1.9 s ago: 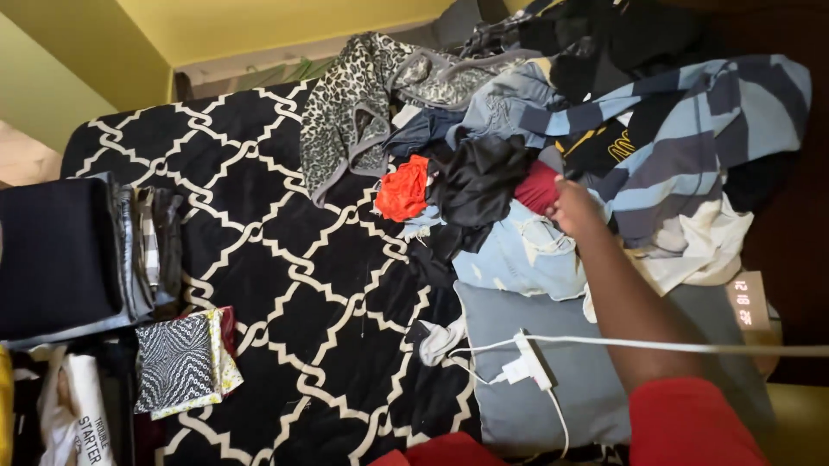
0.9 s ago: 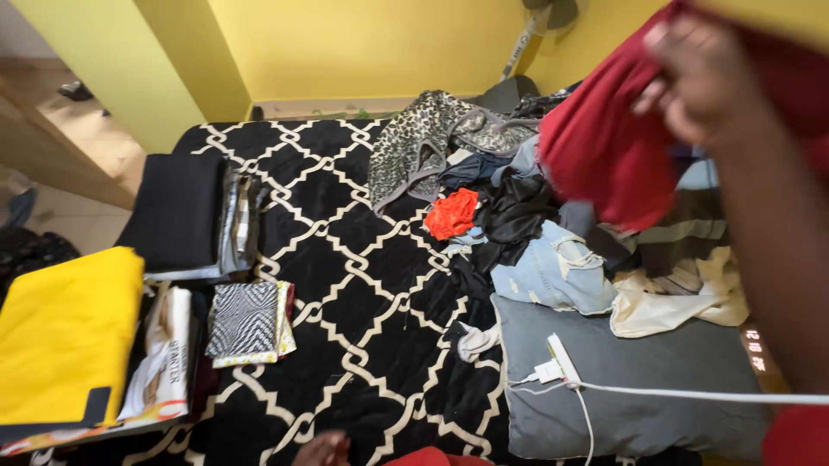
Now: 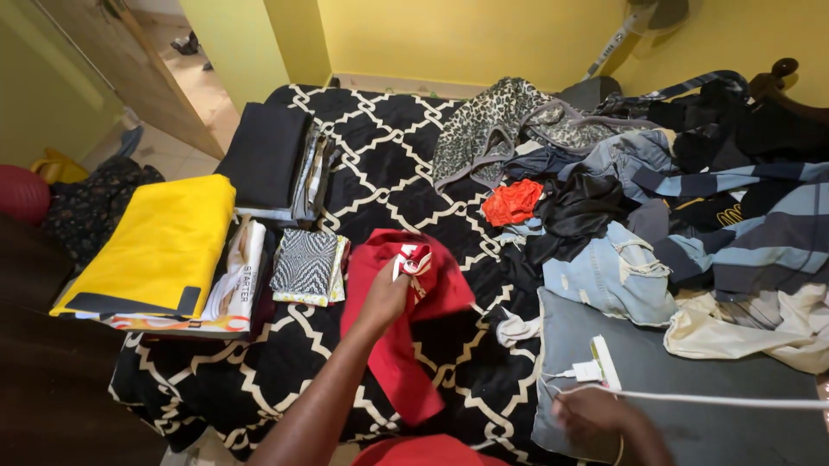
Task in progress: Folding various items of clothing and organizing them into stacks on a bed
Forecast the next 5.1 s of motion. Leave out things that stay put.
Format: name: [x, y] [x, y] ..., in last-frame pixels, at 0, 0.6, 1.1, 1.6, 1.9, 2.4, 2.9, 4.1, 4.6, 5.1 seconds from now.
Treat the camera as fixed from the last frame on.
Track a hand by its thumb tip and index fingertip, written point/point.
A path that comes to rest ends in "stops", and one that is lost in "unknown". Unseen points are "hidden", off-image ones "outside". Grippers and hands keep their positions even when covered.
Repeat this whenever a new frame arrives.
red football jersey: [404, 311] [427, 326] [420, 318] [434, 301] [454, 294] [449, 256] [428, 336] [426, 313] [415, 234] [394, 242]
left hand: [408, 271]/[421, 257] [428, 282]/[439, 287] [401, 298]/[404, 299] [368, 324]/[382, 308] [338, 270]/[343, 267] [252, 190]/[257, 182] [388, 284]/[392, 285] [440, 241]/[432, 230] [429, 161]/[415, 158] [347, 135]/[341, 138]
right hand: [558, 402]/[556, 419] [440, 321]/[454, 289] [472, 316]/[471, 307] [543, 284]/[554, 273] [581, 270]/[584, 271] [652, 180]/[681, 189] [480, 274]/[480, 280] [474, 251]/[483, 241] [456, 252]/[476, 238] [474, 256]/[465, 254]

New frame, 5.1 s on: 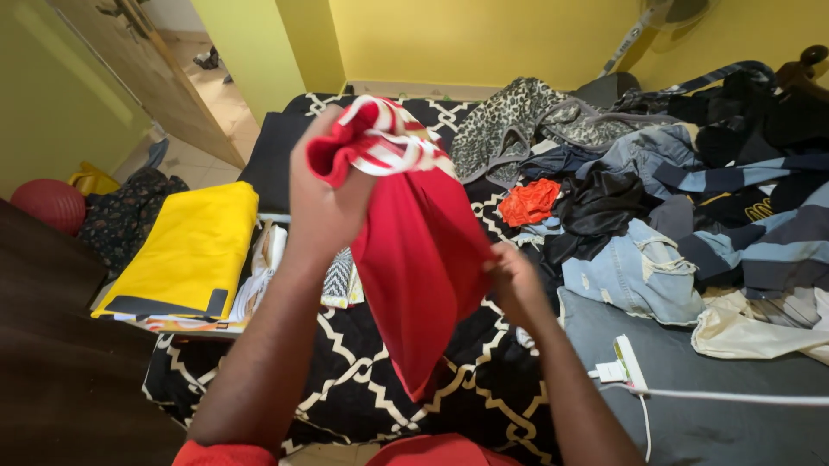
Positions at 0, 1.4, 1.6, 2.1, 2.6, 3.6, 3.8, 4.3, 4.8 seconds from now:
red football jersey: [414, 246] [445, 311] [444, 319] [473, 373] [466, 356] [429, 293] [430, 316] stops
left hand: [375, 143]/[369, 146] [419, 204]/[435, 184] [420, 189]/[422, 191] [397, 304]/[434, 340] [417, 318]/[427, 308] [393, 337]/[395, 322] [348, 418]/[347, 410] [394, 367]/[378, 368] [385, 343]/[380, 341]
right hand: [495, 258]/[486, 256] [514, 296]/[507, 287] [515, 326]/[505, 319] [534, 390]/[516, 386] [539, 358]/[509, 359] [465, 355]/[468, 343] [494, 424]/[492, 407] [445, 402]/[440, 357] [436, 394]/[429, 365]

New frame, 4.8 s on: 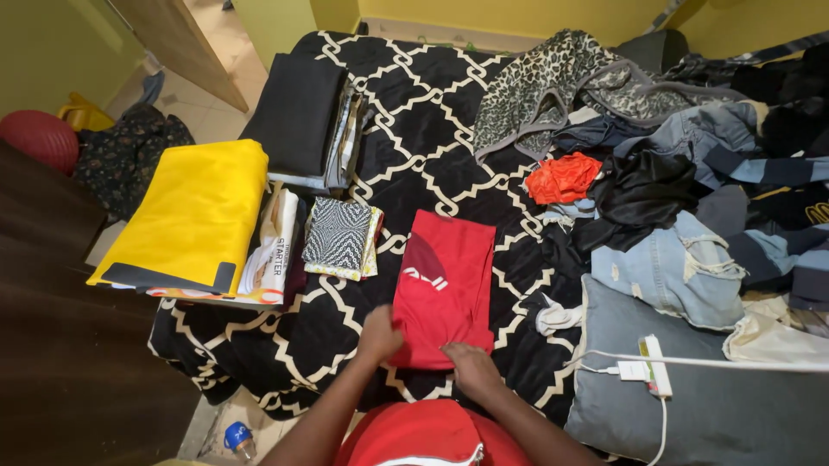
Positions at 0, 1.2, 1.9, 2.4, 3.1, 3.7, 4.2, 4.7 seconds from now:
red football jersey: [444, 290] [453, 301] [451, 305] [455, 303] [436, 323] [422, 301] [287, 208] [160, 188]
left hand: [399, 323]/[393, 321] [433, 293]/[422, 273] [419, 291]/[403, 286] [424, 293]/[412, 298] [404, 321]/[416, 328] [390, 307]/[404, 292] [250, 245]/[254, 209] [162, 224]/[138, 227]
right hand: [447, 376]/[441, 347] [473, 314]/[480, 313] [485, 295]/[511, 285] [486, 289]/[517, 293] [459, 331]/[456, 330] [467, 304]/[457, 306] [446, 298]/[425, 295] [457, 303]/[437, 302]

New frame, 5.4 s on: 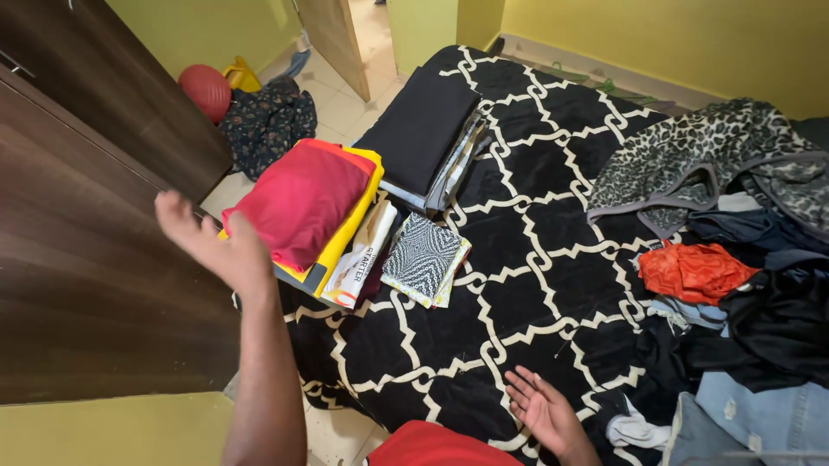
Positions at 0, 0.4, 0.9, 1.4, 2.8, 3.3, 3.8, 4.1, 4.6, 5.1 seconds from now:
orange patterned top with ties: [693, 273] [693, 273] [693, 273] [693, 273] [693, 273] [695, 263] [751, 207] [719, 309] [585, 413] [534, 390]
left hand: [234, 231]/[170, 196] [345, 192]/[321, 167] [342, 197]/[316, 170] [335, 184]/[322, 167] unknown
right hand: [536, 376]/[517, 367] [539, 380]/[524, 371] [538, 415]/[524, 408] [539, 442]/[532, 439] [666, 283]/[681, 289] [698, 269]/[704, 274] outside outside/[808, 227] [668, 299]/[660, 305] [640, 296]/[631, 295]

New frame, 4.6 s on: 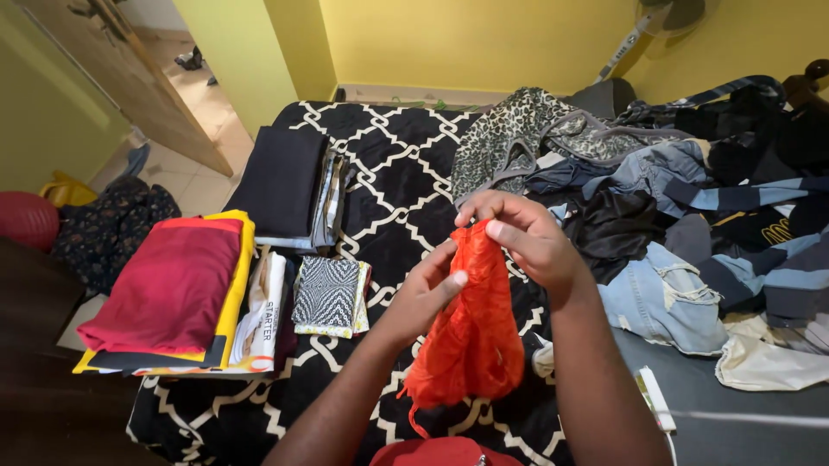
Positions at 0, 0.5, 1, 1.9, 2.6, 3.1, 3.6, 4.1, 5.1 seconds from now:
orange patterned top with ties: [469, 324] [443, 335] [467, 342] [510, 325] [415, 277] [460, 278] [500, 316] [522, 322] [527, 342]
left hand: [470, 274]/[475, 235] [464, 284]/[466, 265] [472, 329]/[486, 322] [434, 336]/[439, 334] [283, 203]/[299, 209] [249, 226]/[269, 230] [421, 368]/[424, 378] [492, 296]/[505, 269] [526, 357]/[523, 350]
right hand: [491, 223]/[492, 231] [494, 239]/[489, 241] [487, 291]/[495, 265] [644, 237]/[636, 214] [624, 231]/[599, 191] [729, 194]/[731, 202] [654, 216]/[640, 193] [605, 258]/[605, 252] [568, 286]/[554, 263]

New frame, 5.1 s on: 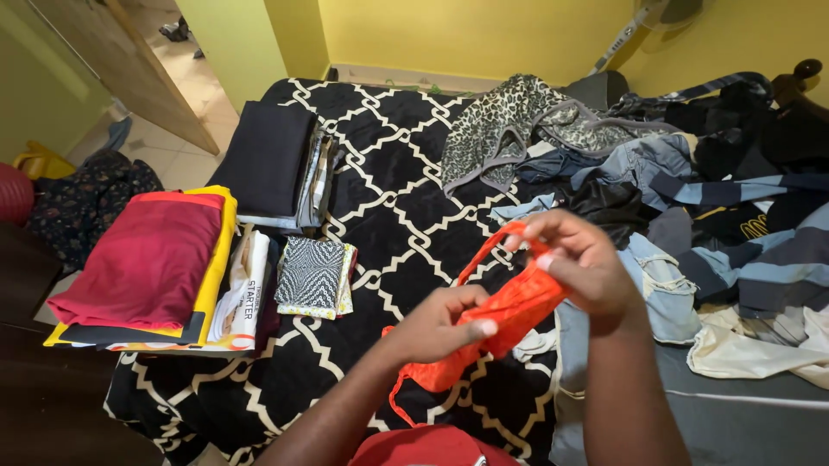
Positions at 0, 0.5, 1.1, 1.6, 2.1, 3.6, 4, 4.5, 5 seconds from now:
orange patterned top with ties: [499, 317] [516, 303] [448, 291] [489, 291] [511, 311] [444, 345] [433, 347] stops
left hand: [498, 333]/[496, 327] [455, 355]/[443, 351] [381, 283]/[384, 281] [316, 304]/[315, 310] [305, 349]/[305, 341] [410, 332]/[415, 331] [441, 349]/[437, 341] [443, 351]/[439, 336] [436, 346]/[434, 335]
right hand: [542, 265]/[530, 241] [639, 217]/[598, 201] [611, 228]/[590, 227] [712, 228]/[695, 217] [777, 223]/[769, 210] [491, 299]/[497, 293] [445, 335]/[439, 322] [443, 348]/[445, 329] [446, 347]/[448, 331]

